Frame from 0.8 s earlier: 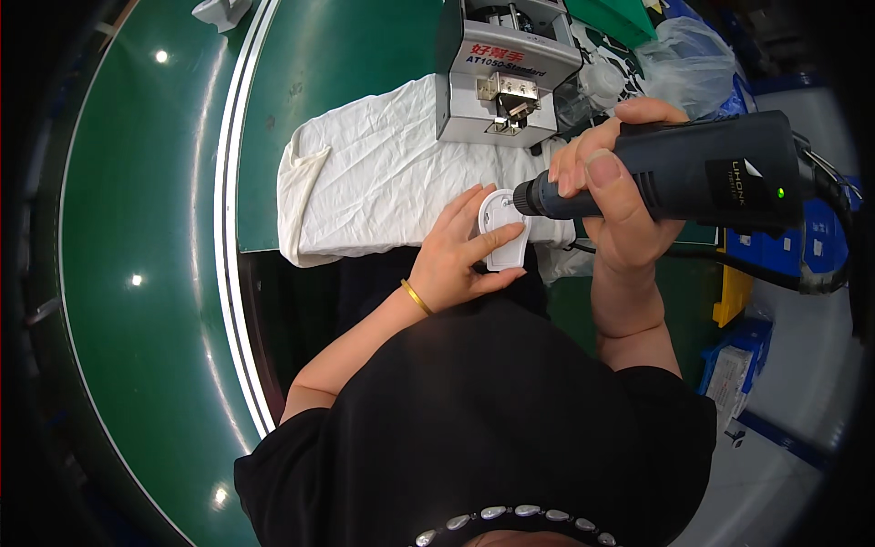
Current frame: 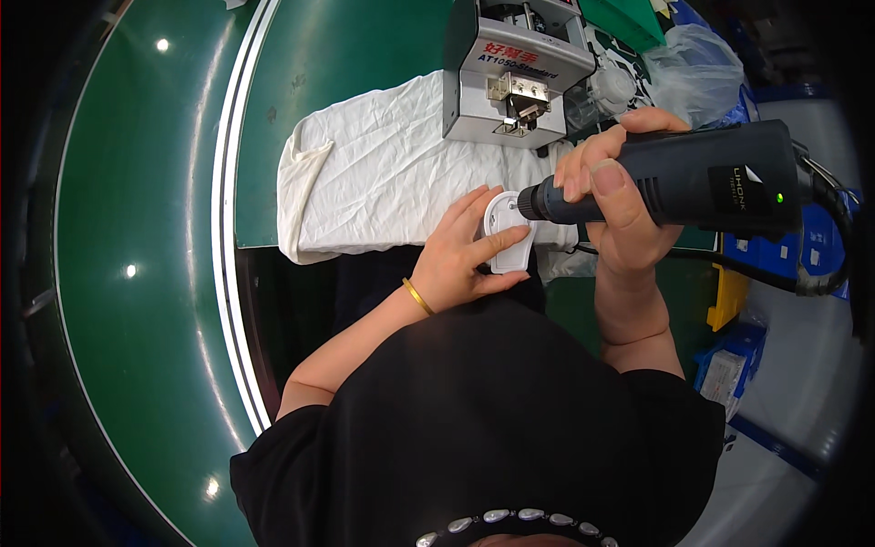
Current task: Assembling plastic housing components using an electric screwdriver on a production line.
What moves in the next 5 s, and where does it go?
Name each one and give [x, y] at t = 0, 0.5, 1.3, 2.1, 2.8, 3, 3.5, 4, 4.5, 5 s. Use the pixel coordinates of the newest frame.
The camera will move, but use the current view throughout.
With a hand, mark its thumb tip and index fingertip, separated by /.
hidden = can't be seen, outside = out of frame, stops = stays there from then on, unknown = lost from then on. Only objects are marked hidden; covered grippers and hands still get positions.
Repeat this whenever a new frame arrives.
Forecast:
dark electric screwdriver: [670, 179] [671, 174] [647, 165] [651, 165] [668, 173] stops
white plastic housing: [510, 232] [510, 234] [500, 233] [174, 166] [161, 168] [144, 156] stops
right hand: [589, 169]/[621, 112] [601, 166]/[621, 101] [642, 138]/[644, 141] [654, 142]/[671, 142] [510, 172]/[510, 156] [448, 193]/[446, 179] [403, 229]/[406, 218] [405, 228]/[407, 217] [407, 220]/[409, 211] [415, 211]/[418, 205]

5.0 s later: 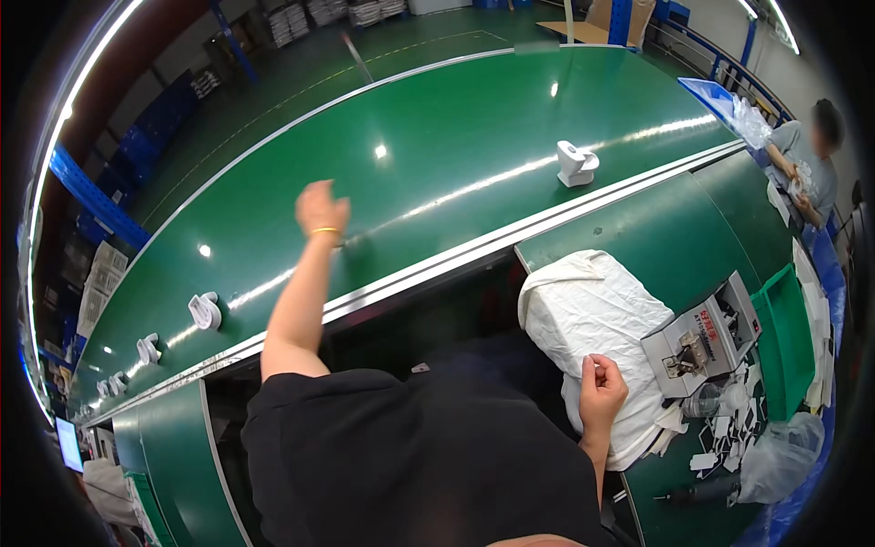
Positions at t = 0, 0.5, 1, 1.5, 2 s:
white plastic housing: [205, 312] [218, 294] [529, 217] [618, 391] [608, 400]
left hand: [339, 203]/[327, 185] [214, 282]/[211, 285] [428, 194]/[420, 176] [601, 391]/[648, 358] [591, 421]/[647, 362]
right hand: [587, 360]/[591, 360] [580, 357]/[583, 357] [597, 365]/[602, 365] [592, 414]/[646, 398] [688, 447]/[706, 452]

